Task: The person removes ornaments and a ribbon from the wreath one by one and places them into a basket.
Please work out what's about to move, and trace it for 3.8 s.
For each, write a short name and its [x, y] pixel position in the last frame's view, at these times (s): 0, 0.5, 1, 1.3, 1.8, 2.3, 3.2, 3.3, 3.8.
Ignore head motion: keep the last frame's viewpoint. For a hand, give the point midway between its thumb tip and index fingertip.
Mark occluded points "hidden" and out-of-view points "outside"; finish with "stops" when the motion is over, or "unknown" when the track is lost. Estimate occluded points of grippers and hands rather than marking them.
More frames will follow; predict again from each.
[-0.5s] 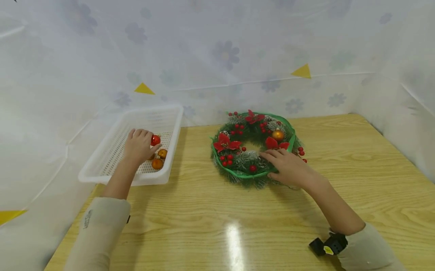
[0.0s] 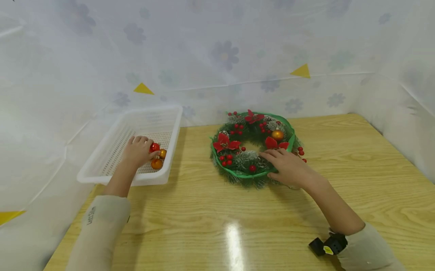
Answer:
red ball ornament: [155, 148] [153, 152] [152, 155] stops
left hand: [156, 148] [155, 152] [155, 154] [155, 149] [171, 131] [222, 141] [259, 167] stops

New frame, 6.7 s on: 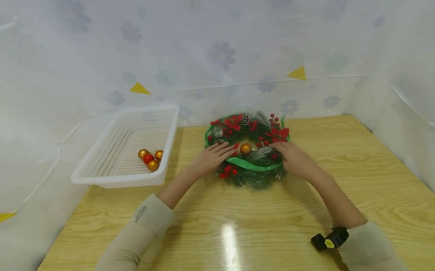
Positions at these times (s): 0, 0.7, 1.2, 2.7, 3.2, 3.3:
gold ball ornament: [245, 149] [244, 149] [244, 149] [252, 140] [254, 138] [255, 138]
left hand: [230, 158] [236, 145] [248, 148] [254, 141] stops

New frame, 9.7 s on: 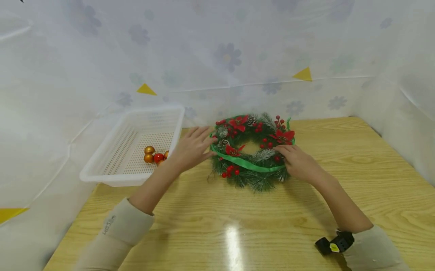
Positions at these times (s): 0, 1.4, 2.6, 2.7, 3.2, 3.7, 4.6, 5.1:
green ribbon: [212, 135] [213, 136] [215, 139] [215, 139] [214, 139] [211, 135] [189, 116] [183, 117]
left hand: [218, 147] [244, 171] [217, 136] [216, 138] [216, 143] [209, 126] [186, 107] [179, 106]
right hand: [282, 153] [277, 159] [273, 163] [272, 164] [272, 164] [272, 164] [274, 161] [274, 159]

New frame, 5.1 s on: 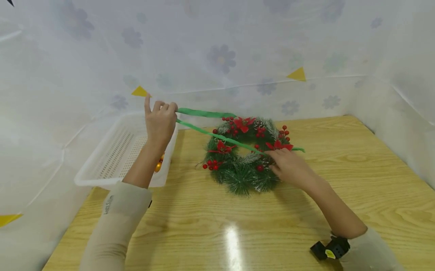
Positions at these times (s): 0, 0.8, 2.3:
green ribbon: [178, 119] [186, 126] [160, 97]
left hand: [174, 108] [183, 108] [150, 74]
right hand: [269, 159] [264, 168] [272, 158]

